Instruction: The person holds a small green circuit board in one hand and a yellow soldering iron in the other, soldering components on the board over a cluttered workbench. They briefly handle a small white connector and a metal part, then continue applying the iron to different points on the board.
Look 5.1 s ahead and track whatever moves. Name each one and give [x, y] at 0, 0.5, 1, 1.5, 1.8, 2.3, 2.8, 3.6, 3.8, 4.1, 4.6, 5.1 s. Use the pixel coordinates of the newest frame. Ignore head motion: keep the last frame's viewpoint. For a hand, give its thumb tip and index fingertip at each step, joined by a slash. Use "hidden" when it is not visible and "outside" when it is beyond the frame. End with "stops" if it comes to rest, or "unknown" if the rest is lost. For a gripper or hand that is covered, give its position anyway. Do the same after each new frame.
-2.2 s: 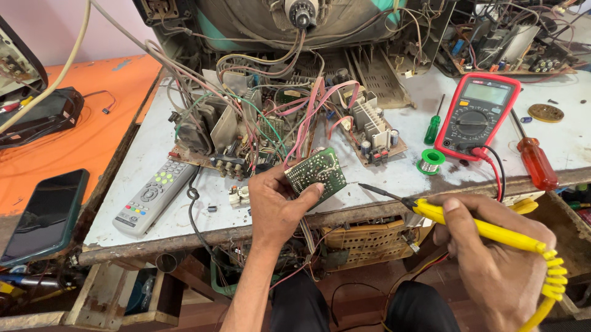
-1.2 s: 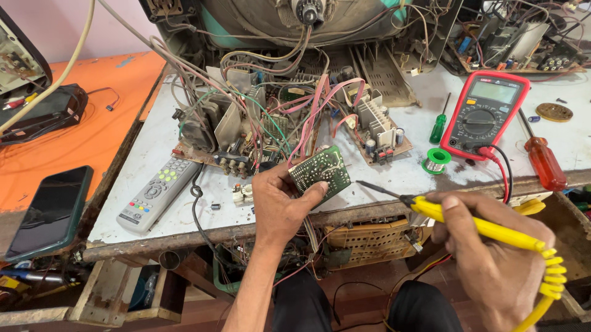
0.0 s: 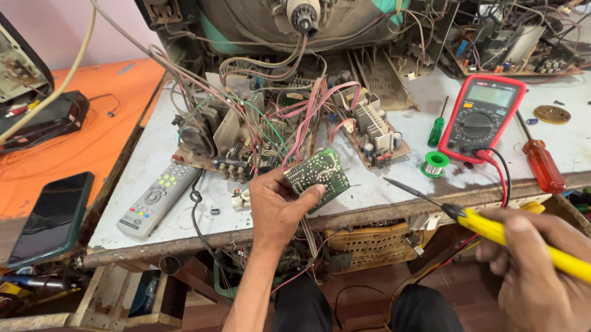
yellow soldering iron: [494, 231] [424, 269] [415, 257] [412, 250] [409, 248] [410, 247] [411, 248] [423, 253] [492, 273] [562, 265] [520, 187] [477, 145]
right hand: [515, 220]/[495, 218] [450, 278]/[436, 253] [437, 261]/[426, 243] [437, 251]/[422, 233] [433, 249]/[420, 231] [436, 248]/[423, 233] [436, 247]/[424, 233] [455, 265]/[440, 247] [532, 273]/[508, 249] outside/[567, 254] [473, 195]/[504, 187] [425, 172]/[465, 145]

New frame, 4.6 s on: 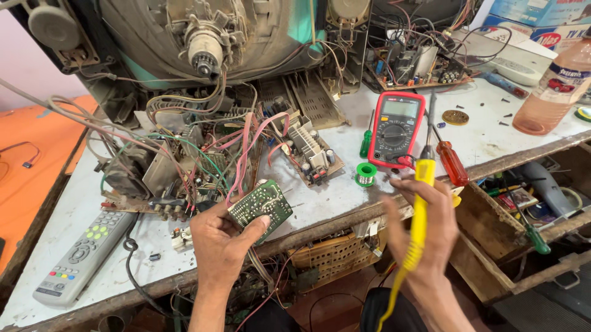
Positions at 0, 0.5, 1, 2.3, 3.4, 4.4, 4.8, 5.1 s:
yellow soldering iron: [423, 184] [389, 152] [385, 150] [374, 146] [459, 213] [425, 195] [402, 184] [400, 183]
right hand: [391, 196]/[411, 186] [354, 181]/[380, 153] [360, 181]/[374, 155] [360, 177]/[365, 154] [464, 207]/[453, 201] [415, 188]/[412, 181] [399, 173]/[397, 177] [396, 172]/[392, 176]

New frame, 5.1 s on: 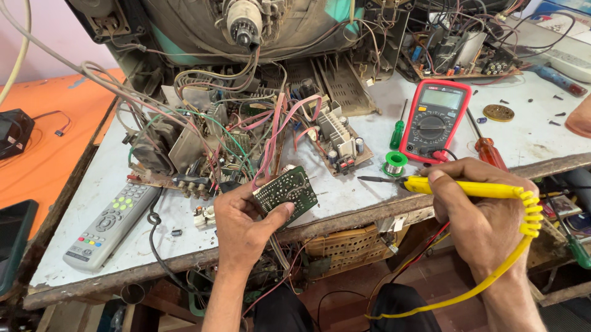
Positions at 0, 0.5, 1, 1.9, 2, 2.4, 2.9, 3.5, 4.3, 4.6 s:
yellow soldering iron: [440, 186] [413, 189] [410, 195] [433, 199] [441, 215] [416, 230] [407, 223] [407, 221] [404, 225] [404, 227]
left hand: [289, 207]/[285, 183] [290, 207]/[287, 185] [290, 206]/[285, 182] [290, 199]/[288, 181] [291, 197]/[288, 185] stops
right hand: [437, 173]/[431, 177] [411, 177]/[406, 178] [408, 185]/[404, 184] [438, 188]/[429, 182] [468, 208]/[450, 201] [450, 229]/[424, 222] [438, 218]/[414, 215] [438, 214]/[417, 215] [433, 218]/[413, 224] [428, 223]/[414, 227]

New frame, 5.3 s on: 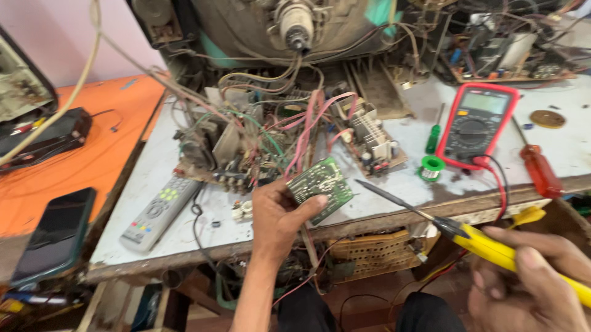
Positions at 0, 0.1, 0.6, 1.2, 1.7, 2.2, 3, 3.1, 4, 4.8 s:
yellow soldering iron: [480, 245] [522, 255] [563, 267] [544, 254] [542, 248] [542, 253] [432, 257] [431, 257] [425, 241] [425, 241]
right hand: [536, 258]/[501, 248] [588, 265]/[550, 256] outside/[571, 266] [566, 245]/[551, 239] [564, 239]/[549, 236] [566, 253]/[547, 246] [462, 260]/[441, 252] [463, 260]/[441, 249] [468, 246]/[434, 236] [470, 248]/[437, 239]

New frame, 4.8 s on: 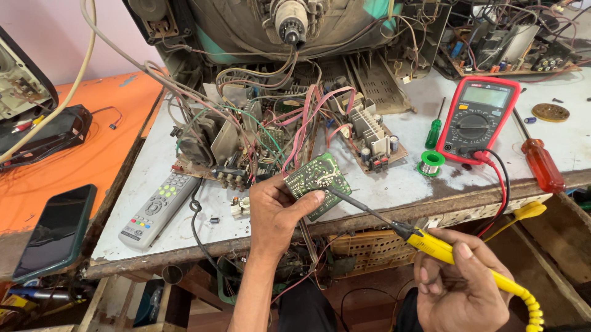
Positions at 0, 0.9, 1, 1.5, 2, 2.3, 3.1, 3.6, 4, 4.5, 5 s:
yellow soldering iron: [425, 243] [470, 256] [507, 263] [534, 264] [519, 251] [518, 251] [498, 263] [402, 273] [397, 268] stops
right hand: [470, 250]/[437, 241] [522, 266]/[485, 254] [561, 274]/[525, 261] [577, 266]/[558, 251] [542, 253]/[528, 242] [542, 254]/[527, 245] [534, 284]/[520, 266] [426, 294]/[424, 272] [417, 285]/[416, 264] [407, 282]/[409, 267] [406, 283]/[409, 267]

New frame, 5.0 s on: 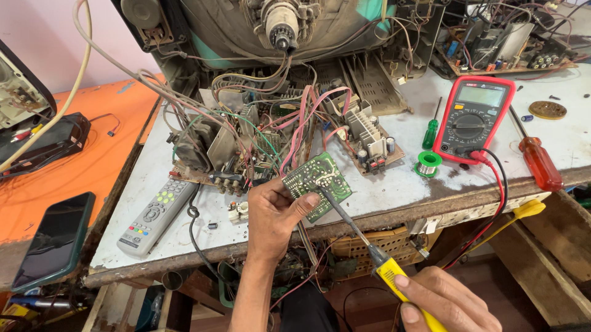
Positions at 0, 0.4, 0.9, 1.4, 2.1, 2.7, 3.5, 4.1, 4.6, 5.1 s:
yellow soldering iron: [392, 274] [403, 279] [515, 269] [504, 252] [500, 247] [429, 264] [427, 257] [426, 257] [428, 256] [510, 259]
right hand: [406, 290]/[408, 274] [423, 297]/[425, 281] [540, 280]/[533, 268] [524, 251]/[517, 239] [522, 249]/[512, 241] [465, 280]/[448, 265] [461, 268]/[441, 255] [463, 270]/[443, 254] [465, 273]/[444, 260] [545, 262]/[530, 244]

